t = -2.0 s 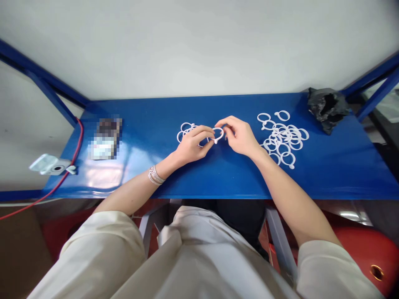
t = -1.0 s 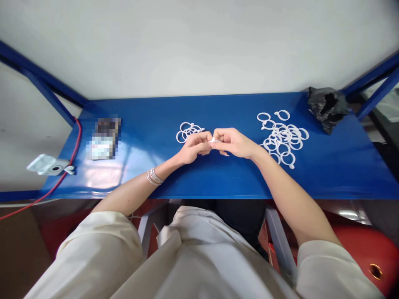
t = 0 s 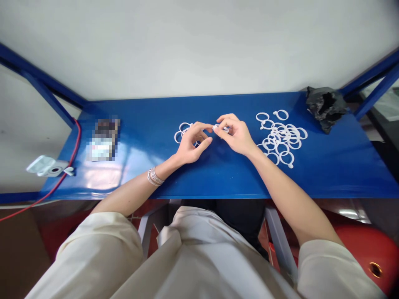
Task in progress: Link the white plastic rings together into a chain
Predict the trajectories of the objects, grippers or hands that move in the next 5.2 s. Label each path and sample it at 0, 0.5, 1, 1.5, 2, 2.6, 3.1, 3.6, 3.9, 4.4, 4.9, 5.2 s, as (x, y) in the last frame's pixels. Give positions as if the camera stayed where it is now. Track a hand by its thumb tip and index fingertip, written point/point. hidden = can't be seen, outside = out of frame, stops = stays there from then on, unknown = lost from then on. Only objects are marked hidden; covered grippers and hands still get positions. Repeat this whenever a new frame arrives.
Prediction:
white plastic ring: (220, 128) (223, 128) (242, 121) (210, 134) (206, 133) (206, 133) (206, 133) (206, 133) (206, 133) hidden hidden hidden
white plastic ring: (262, 116) (262, 116) (262, 116) (262, 116) (257, 117) (215, 132) (215, 135) (214, 141) (216, 140) (210, 134) (214, 137) (224, 133)
left hand: (212, 138)/(214, 129) (215, 143)/(219, 131) (215, 142)/(217, 135) (214, 139)/(212, 137) (194, 135)/(199, 129) (213, 139)/(213, 132) (214, 139)/(212, 136) (216, 140)/(209, 150) (213, 139)/(203, 150) (213, 137)/(211, 131) stops
right hand: (211, 129)/(218, 133) (215, 125)/(216, 135) (240, 94)/(235, 123) (207, 129)/(204, 130) (252, 116)/(252, 111) (214, 129)/(212, 126) (219, 128)/(214, 133) (209, 129)/(222, 146) (215, 122)/(226, 144) (212, 129)/(216, 141) (209, 129)/(209, 137) (219, 113)/(222, 139)

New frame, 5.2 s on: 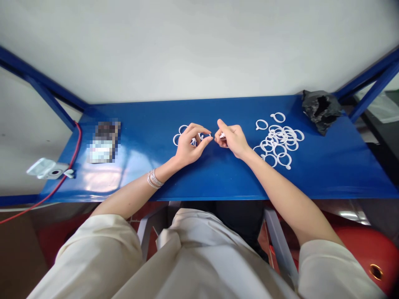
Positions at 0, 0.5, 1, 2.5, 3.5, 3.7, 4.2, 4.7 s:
white plastic ring: (222, 135) (225, 133) (210, 131) hidden hidden hidden hidden hidden
white plastic ring: (262, 125) (262, 125) (262, 125) (216, 144) (207, 131) (210, 132) (212, 134) (214, 135)
left hand: (212, 137)/(209, 134) (214, 140)/(210, 135) (205, 134)/(205, 133) (215, 143)/(210, 150) (208, 136)/(211, 144) (209, 136)/(210, 140) (206, 130)/(204, 134) (212, 136)/(214, 136)
right hand: (217, 115)/(220, 140) (217, 114)/(223, 137) (226, 120)/(230, 117) (208, 127)/(216, 144) (202, 144)/(202, 125) (203, 142)/(203, 129) (206, 141)/(203, 130) (213, 126)/(211, 141)

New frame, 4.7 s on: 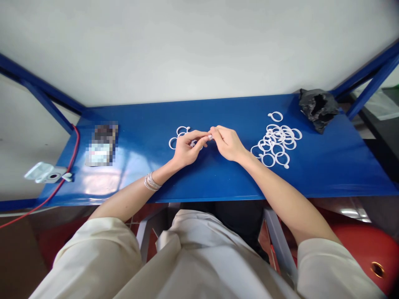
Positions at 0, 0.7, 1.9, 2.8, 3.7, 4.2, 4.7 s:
white plastic ring: (211, 135) (220, 135) (209, 143) (209, 142) (208, 136) (202, 137) hidden
white plastic ring: (276, 116) (276, 116) (276, 116) (276, 116) (276, 116) (266, 117) (208, 136)
left hand: (208, 137)/(211, 136) (210, 141)/(209, 137) (211, 143)/(210, 149) (207, 141)/(209, 144) (209, 142)/(210, 143) (198, 137)/(198, 135) (205, 136)/(204, 135)
right hand: (209, 127)/(209, 142) (207, 123)/(215, 145) (206, 132)/(204, 140) (204, 131)/(202, 141) (212, 126)/(213, 120) (262, 122)/(261, 120) (209, 134)/(209, 136)

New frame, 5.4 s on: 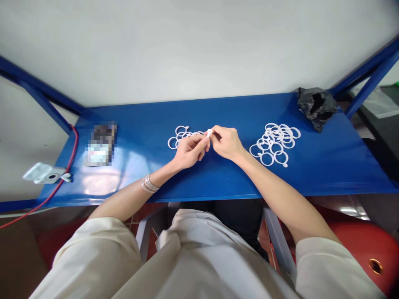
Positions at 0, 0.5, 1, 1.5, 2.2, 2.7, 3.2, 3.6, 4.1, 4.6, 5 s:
white plastic ring: (210, 134) (210, 131) (208, 132) (210, 135) (215, 137) (211, 137) (199, 134) (200, 135) hidden hidden hidden
white plastic ring: hidden hidden hidden hidden hidden hidden hidden (256, 118) (213, 136) (209, 136) (208, 143)
left hand: (210, 138)/(207, 148) (207, 135)/(208, 144) (202, 130)/(201, 128) (203, 130)/(202, 131) (211, 139)/(209, 139) (209, 137)/(209, 137) (194, 133)/(197, 131) (197, 136)/(200, 132) (208, 141)/(211, 137) (204, 137)/(209, 138) (208, 142)/(198, 153)
right hand: (209, 134)/(209, 139) (205, 129)/(209, 137) (201, 139)/(210, 142) (199, 140)/(201, 132) (206, 128)/(217, 144) (205, 130)/(206, 139) (254, 124)/(259, 117) (251, 122)/(247, 113) (214, 134)/(213, 125) (206, 132)/(208, 134) (198, 135)/(216, 146)

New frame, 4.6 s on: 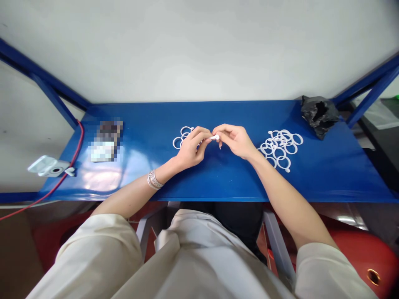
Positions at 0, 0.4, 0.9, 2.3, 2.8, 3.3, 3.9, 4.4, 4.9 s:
white plastic ring: (214, 138) (214, 145) (211, 138) (231, 128) (227, 137) (212, 131) (217, 131) stops
left hand: (210, 139)/(214, 140) (215, 143)/(204, 154) (210, 138)/(207, 147) (210, 137)/(208, 141) (213, 141)/(212, 138) (208, 138)/(208, 137) (200, 139)/(203, 133) (202, 139)/(205, 133) (204, 138)/(206, 133)
right hand: (213, 134)/(214, 136) (205, 136)/(221, 148) (212, 131)/(217, 143) (232, 111)/(232, 137) (214, 128)/(225, 146) (239, 125)/(241, 123) (267, 136)/(262, 129) (267, 138)/(262, 130) (264, 125)/(256, 117)

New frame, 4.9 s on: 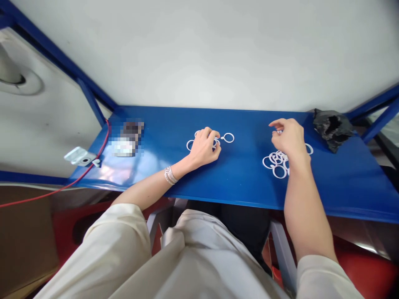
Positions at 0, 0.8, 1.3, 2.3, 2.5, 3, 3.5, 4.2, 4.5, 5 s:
white plastic ring: (279, 131) (237, 139) (232, 148) (226, 150) (225, 152) (226, 143) (229, 142) (238, 144) (225, 147) (222, 137)
left hand: (216, 142)/(218, 138) (228, 148)/(229, 141) (230, 154)/(231, 152) (229, 148)/(219, 158) (226, 145)/(211, 156) (220, 139)/(223, 150) (222, 140)/(223, 149) (215, 146)/(215, 154) (222, 145)/(220, 151) (214, 135)/(214, 139)
right hand: (274, 134)/(267, 127) (241, 136)/(234, 133) (223, 144)/(227, 142) (225, 138)/(232, 155) (225, 139)/(231, 155) (217, 150)/(221, 139) (224, 145)/(221, 137) (231, 143)/(242, 152) (223, 147)/(230, 153) (240, 132)/(242, 127)

